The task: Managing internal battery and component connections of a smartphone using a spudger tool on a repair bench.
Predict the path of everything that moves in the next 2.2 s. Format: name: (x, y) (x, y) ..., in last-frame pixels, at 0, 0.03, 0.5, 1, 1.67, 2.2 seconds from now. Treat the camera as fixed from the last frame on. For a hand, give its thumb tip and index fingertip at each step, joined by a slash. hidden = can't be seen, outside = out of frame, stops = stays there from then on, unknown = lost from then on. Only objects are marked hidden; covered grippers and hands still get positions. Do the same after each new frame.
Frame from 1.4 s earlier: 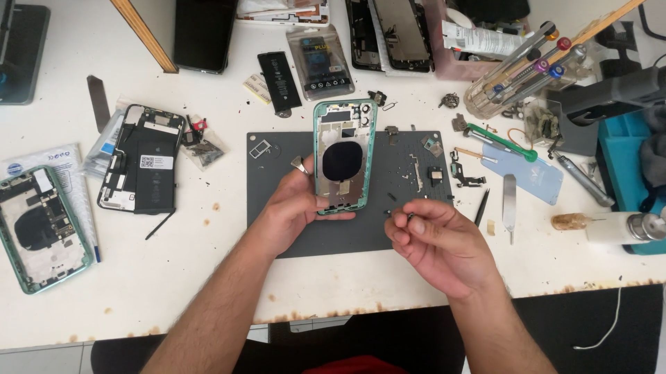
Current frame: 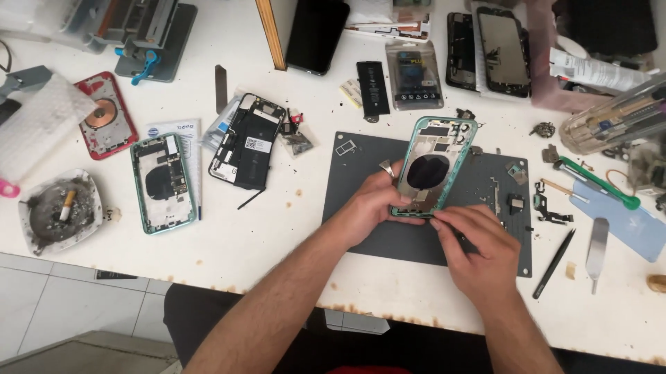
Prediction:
green phone back housing with black round coil: (431, 169) (432, 170) (390, 132) (426, 162) (437, 167) (435, 167)
left hand: (409, 202)/(431, 162) (409, 200)/(430, 161) (375, 161)/(387, 148) (407, 189)/(427, 159) (416, 197)/(441, 173) (416, 199)/(442, 169)
right hand: (437, 220)/(432, 214) (436, 219)/(432, 215) (413, 245)/(402, 234) (437, 228)/(428, 221) (422, 212)/(413, 213) (417, 213)/(409, 217)

